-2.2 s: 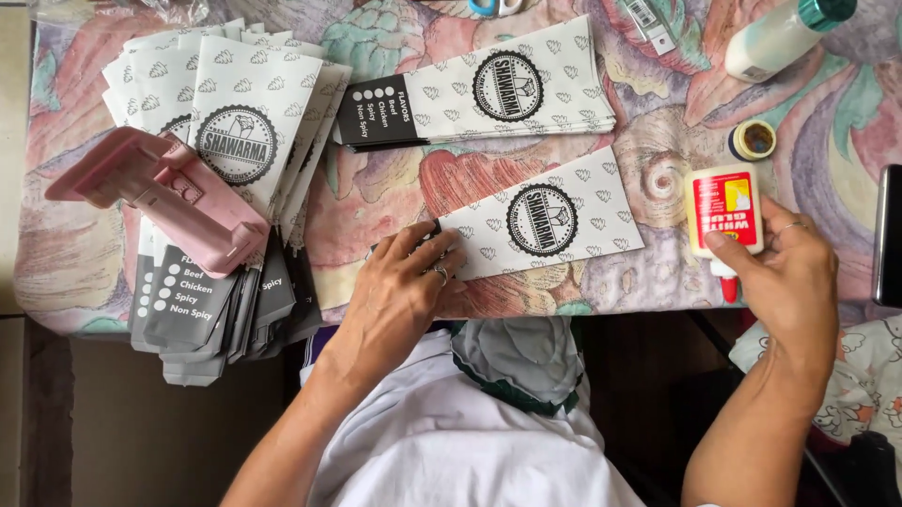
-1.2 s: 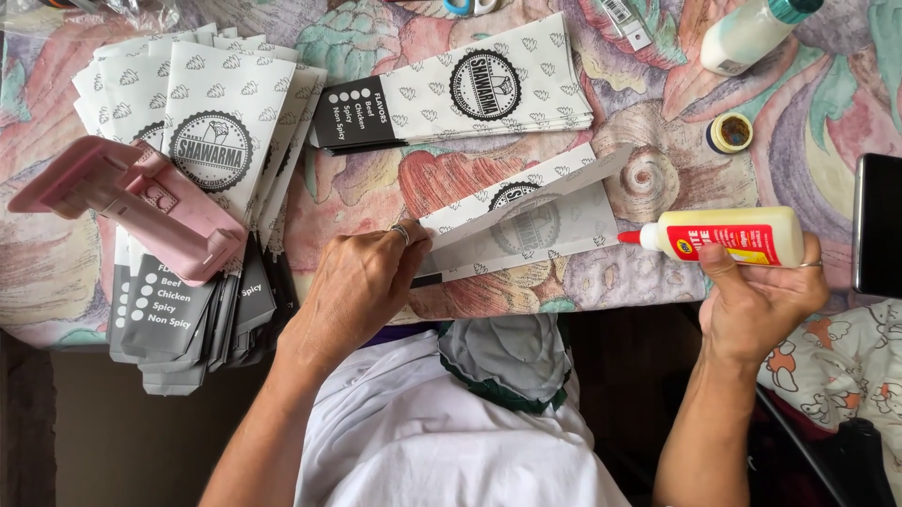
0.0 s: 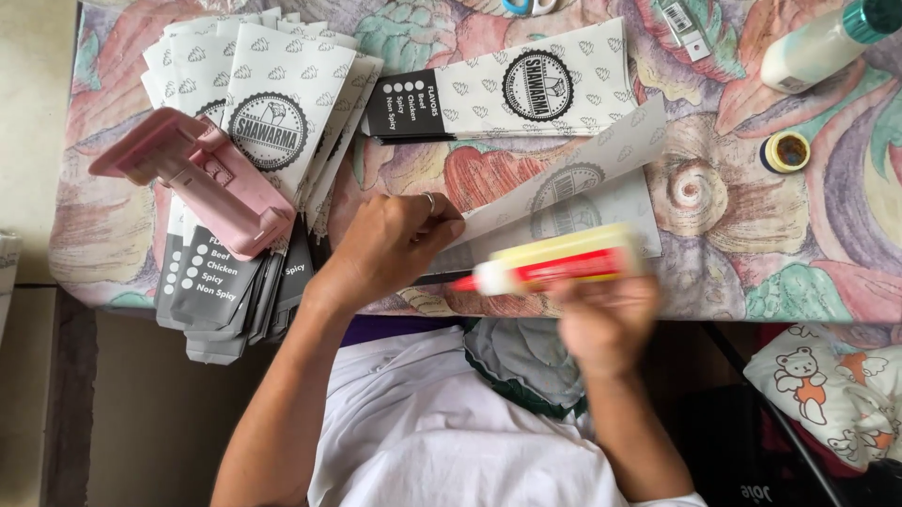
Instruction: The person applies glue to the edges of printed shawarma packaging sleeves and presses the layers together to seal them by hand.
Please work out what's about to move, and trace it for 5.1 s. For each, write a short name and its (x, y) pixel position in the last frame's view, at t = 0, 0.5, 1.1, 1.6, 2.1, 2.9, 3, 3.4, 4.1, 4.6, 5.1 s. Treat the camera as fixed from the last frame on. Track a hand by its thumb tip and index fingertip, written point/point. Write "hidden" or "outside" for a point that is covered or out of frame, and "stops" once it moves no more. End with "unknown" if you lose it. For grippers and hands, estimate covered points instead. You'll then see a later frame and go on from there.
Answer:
white glue bottle with red nozzle: (552, 263) (756, 228) stops
pink plastic phone stand: (194, 180) (194, 180) (194, 180) (194, 180) (194, 180) (194, 180) (194, 180) (194, 180) (268, 59) (243, 165) (243, 165)
printed shawarma sleeve: (538, 211) (537, 225) (534, 224) (536, 227) (535, 228) (387, 229) (329, 210) (7, 168) (228, 172) (233, 206) (233, 206)
printed shawarma sleeve: (507, 87) (507, 87) (507, 87) (507, 87) (507, 87) (541, 167) (531, 201) (536, 215) stops
left hand: (451, 225)/(455, 228) (477, 265)/(483, 246) (475, 265)/(474, 219) (412, 282)/(429, 269) (471, 283)/(475, 278) (320, 290)/(307, 258) (269, 275)/(255, 258) outside (183, 203)/(164, 164) (287, 217)/(291, 209) (486, 264)/(481, 241)
right hand: (549, 288)/(593, 257) (776, 215)/(811, 180) (580, 237)/(587, 174) (620, 242)/(631, 179) (619, 243)/(633, 178) (579, 182)/(558, 174) (564, 255)/(557, 216) (312, 215)/(300, 171) (286, 82)/(330, 86) (444, 145)/(438, 114) (755, 221)/(813, 178)

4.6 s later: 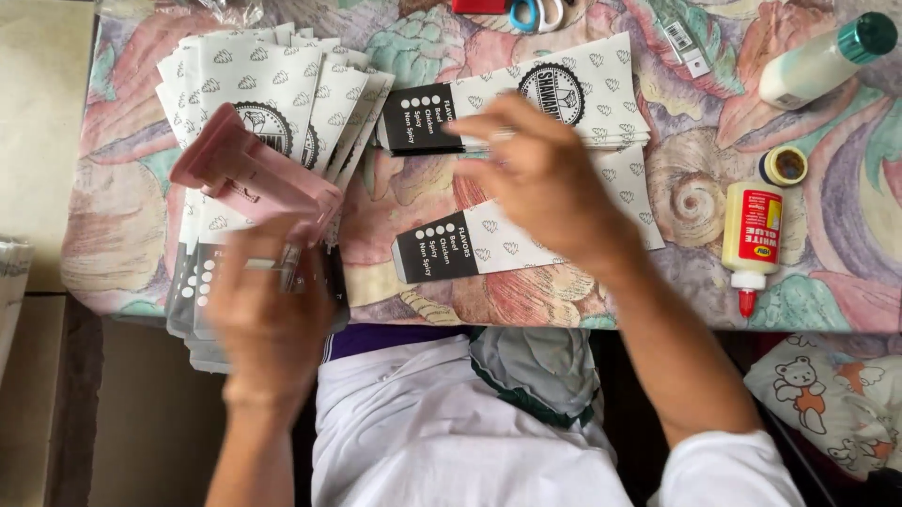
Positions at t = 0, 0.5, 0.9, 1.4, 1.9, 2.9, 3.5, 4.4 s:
white glue bottle with red nozzle: (753, 238) (753, 237) (827, 246) (695, 267) (719, 271) (752, 235) (746, 239) (746, 239)
printed shawarma sleeve: (510, 232) (542, 229) (548, 236) (556, 235) (549, 235) (543, 239) (542, 241) (531, 244)
left hand: (301, 228)/(306, 220) (493, 274)/(489, 251) (474, 268)/(487, 265) (485, 238)/(464, 253) (483, 235)/(465, 238) (479, 279)/(472, 263) (487, 290)/(484, 291) (497, 309)/(494, 284)
right hand: (455, 158)/(450, 129) (754, 233)/(809, 191) (826, 257)/(869, 223) (679, 274)/(733, 265) (704, 273)/(760, 272) (766, 237)/(805, 214) (604, 273)/(596, 277) (530, 271)/(524, 203)

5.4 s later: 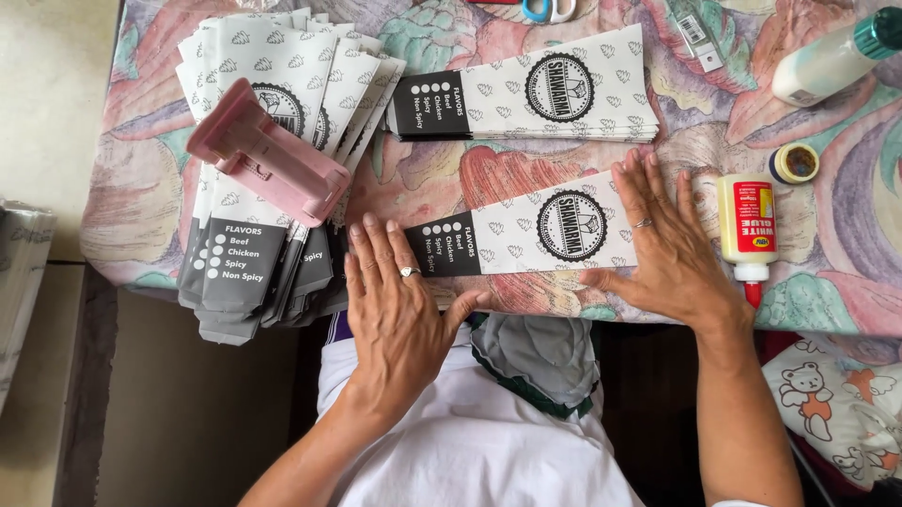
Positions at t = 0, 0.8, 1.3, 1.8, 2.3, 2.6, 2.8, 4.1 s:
pink plastic phone stand: (269, 155) (269, 160) (372, 20) (267, 150) stops
printed shawarma sleeve: (538, 231) (439, 341) (224, 175) (251, 205) stops
printed shawarma sleeve: (530, 92) (530, 92) (530, 92) (530, 92) (543, 193) (544, 230) (547, 229) (556, 223)
left hand: (486, 295)/(388, 223) (357, 409)/(371, 371) (173, 209)/(132, 174) (214, 203)/(175, 196) (411, 240)/(410, 229) (484, 267)/(486, 245) (477, 266)/(490, 237) (486, 269)/(496, 263)
right hand: (580, 284)/(623, 165) (322, 219)/(318, 141) (402, 12)/(410, 15) (372, 114)/(359, 118) (574, 223)/(551, 213) (637, 260)/(632, 239) (732, 262)/(787, 226) (633, 260)/(631, 255)

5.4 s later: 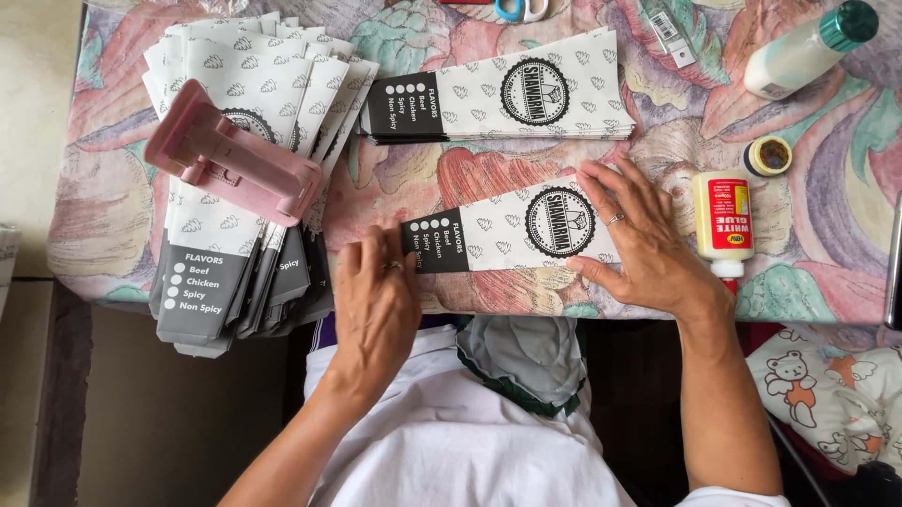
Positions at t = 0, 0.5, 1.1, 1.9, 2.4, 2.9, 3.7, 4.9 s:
white glue bottle with red nozzle: (723, 225) (723, 225) (723, 225) (722, 229) (832, 272) (730, 260) (542, 260) (724, 218)
printed shawarma sleeve: (530, 227) (529, 226) (531, 226) (536, 221) (539, 219) (540, 222) (535, 207) (530, 226)
left hand: (410, 257)/(393, 229) (472, 263)/(468, 232) (475, 269)/(475, 238) (465, 265)/(461, 261) (471, 253)/(458, 242) (462, 228)/(447, 228) (450, 219)/(440, 218) (424, 273)/(437, 262)
right hand: (569, 270)/(579, 174) (577, 272)/(593, 166) (593, 255)/(652, 155) (714, 236)/(757, 193) (819, 277)/(858, 266) (714, 263)/(763, 245) (530, 278)/(561, 260) (625, 261)/(618, 258)

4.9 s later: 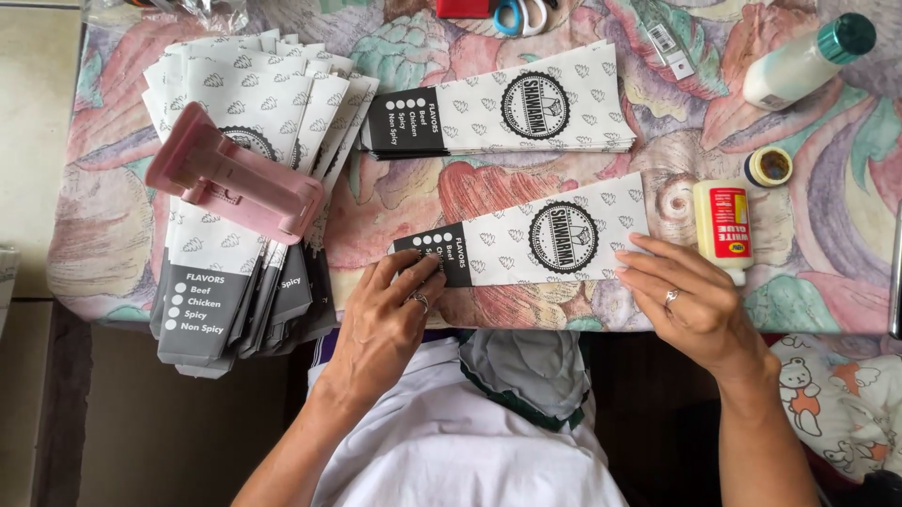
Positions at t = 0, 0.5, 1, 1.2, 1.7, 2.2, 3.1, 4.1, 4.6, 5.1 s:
printed shawarma sleeve: (533, 241) (534, 242) (532, 241) (530, 240) (530, 238) (529, 242) (276, 239) (227, 229) (221, 216) (221, 216)
printed shawarma sleeve: (505, 108) (505, 108) (505, 108) (505, 108) (505, 108) (505, 108) (505, 108) (505, 108) (523, 211) (524, 249)
left hand: (427, 288)/(439, 277) (432, 289)/(439, 280) (486, 332)/(484, 281) (483, 328)/(485, 282) (484, 262)/(494, 233) (444, 283)/(404, 225) (210, 297)/(180, 271) (174, 223)/(144, 206) (340, 254)/(348, 240) (438, 283)/(456, 264)
right hand: (628, 274)/(621, 272) (633, 269)/(622, 272) (571, 250)/(561, 238) (506, 266)/(504, 226) (580, 269)/(611, 178) (583, 288)/(637, 176) (451, 158)/(445, 140) (317, 163)/(327, 152) (548, 235)/(533, 222) (598, 302)/(594, 288)

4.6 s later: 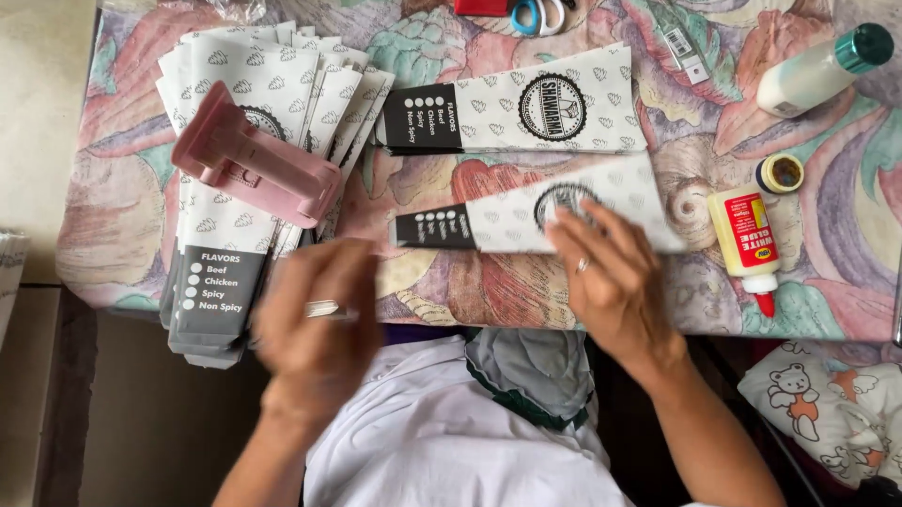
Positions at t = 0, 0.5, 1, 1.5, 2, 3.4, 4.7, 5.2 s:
printed shawarma sleeve: (538, 213) (541, 251) stops
left hand: (360, 251)/(370, 238) (451, 282)/(469, 263) (446, 286)/(469, 272) (461, 281)/(472, 275) (462, 281)/(477, 280) (515, 288)/(500, 288) (494, 279)/(482, 233) (487, 278)/(488, 245)
right hand: (562, 237)/(549, 224) (611, 305)/(608, 292) (624, 295)/(620, 291) (624, 293)/(618, 292) (623, 289)/(619, 289) (540, 281)/(552, 210) (643, 260)/(649, 198) (611, 342)/(634, 270)

